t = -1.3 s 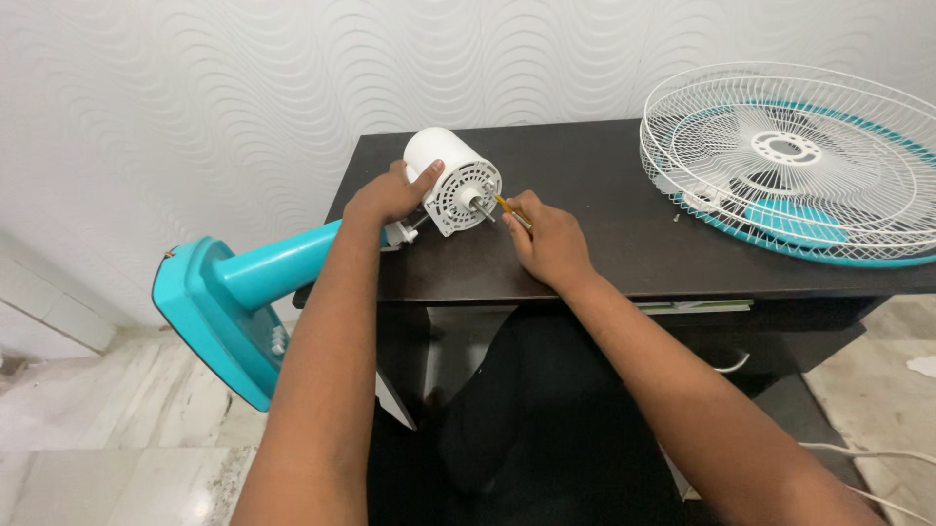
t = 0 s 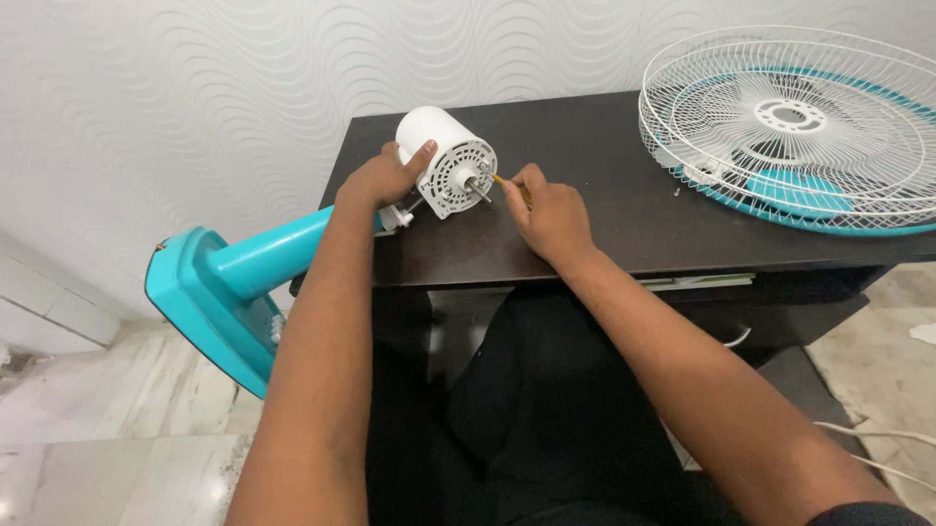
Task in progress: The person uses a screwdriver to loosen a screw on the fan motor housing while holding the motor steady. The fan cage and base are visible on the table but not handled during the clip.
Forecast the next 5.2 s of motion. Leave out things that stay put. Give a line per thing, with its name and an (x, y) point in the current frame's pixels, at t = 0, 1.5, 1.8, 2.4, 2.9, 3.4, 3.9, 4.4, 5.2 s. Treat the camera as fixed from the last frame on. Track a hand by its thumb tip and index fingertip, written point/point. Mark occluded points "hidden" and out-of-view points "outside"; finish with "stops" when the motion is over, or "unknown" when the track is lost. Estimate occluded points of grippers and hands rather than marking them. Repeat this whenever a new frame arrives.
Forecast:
right hand: (505, 185)/(517, 187) (500, 205)/(497, 192) (500, 191)/(512, 186) (509, 185)/(518, 187) (515, 182)/(520, 189) (509, 188)/(521, 195) (510, 178)/(527, 194) (515, 183)/(525, 191) (500, 196)/(508, 186)

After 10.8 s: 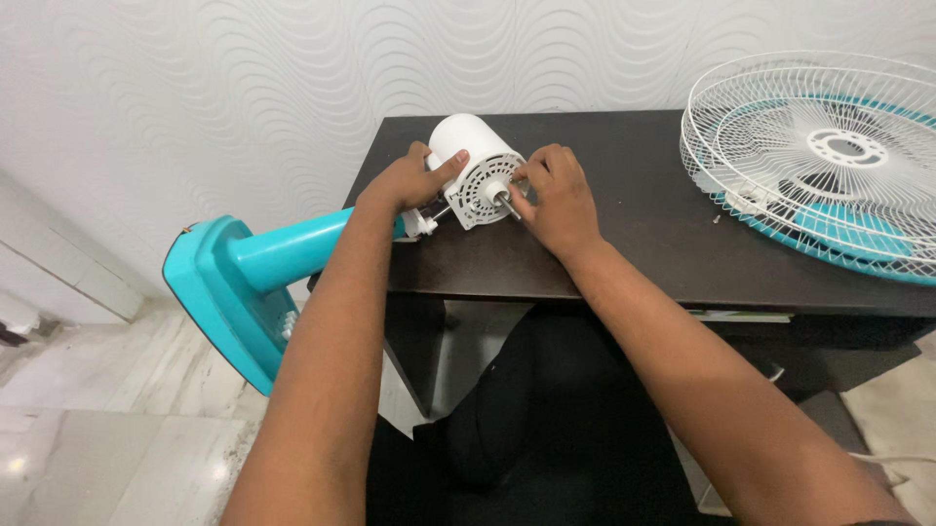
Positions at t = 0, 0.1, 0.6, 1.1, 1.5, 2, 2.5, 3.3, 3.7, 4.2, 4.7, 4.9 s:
right hand: (513, 189)/(522, 179) (512, 188)/(521, 180) (539, 178)/(542, 168) (513, 190)/(522, 182) stops

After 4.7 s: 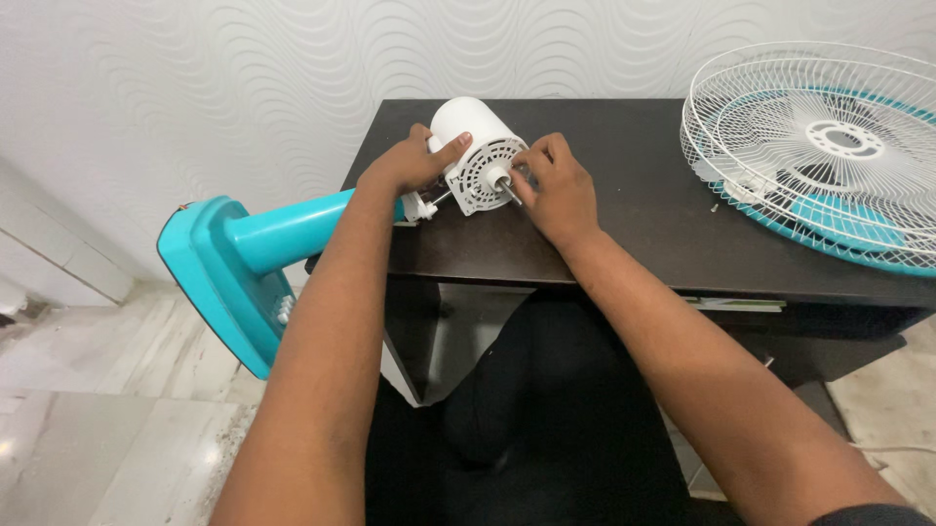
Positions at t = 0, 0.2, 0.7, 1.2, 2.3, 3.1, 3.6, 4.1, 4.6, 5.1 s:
left hand: (469, 137)/(426, 138) (468, 138)/(420, 122) (470, 196)/(426, 124) (459, 193)/(440, 143) (466, 195)/(441, 139) stops

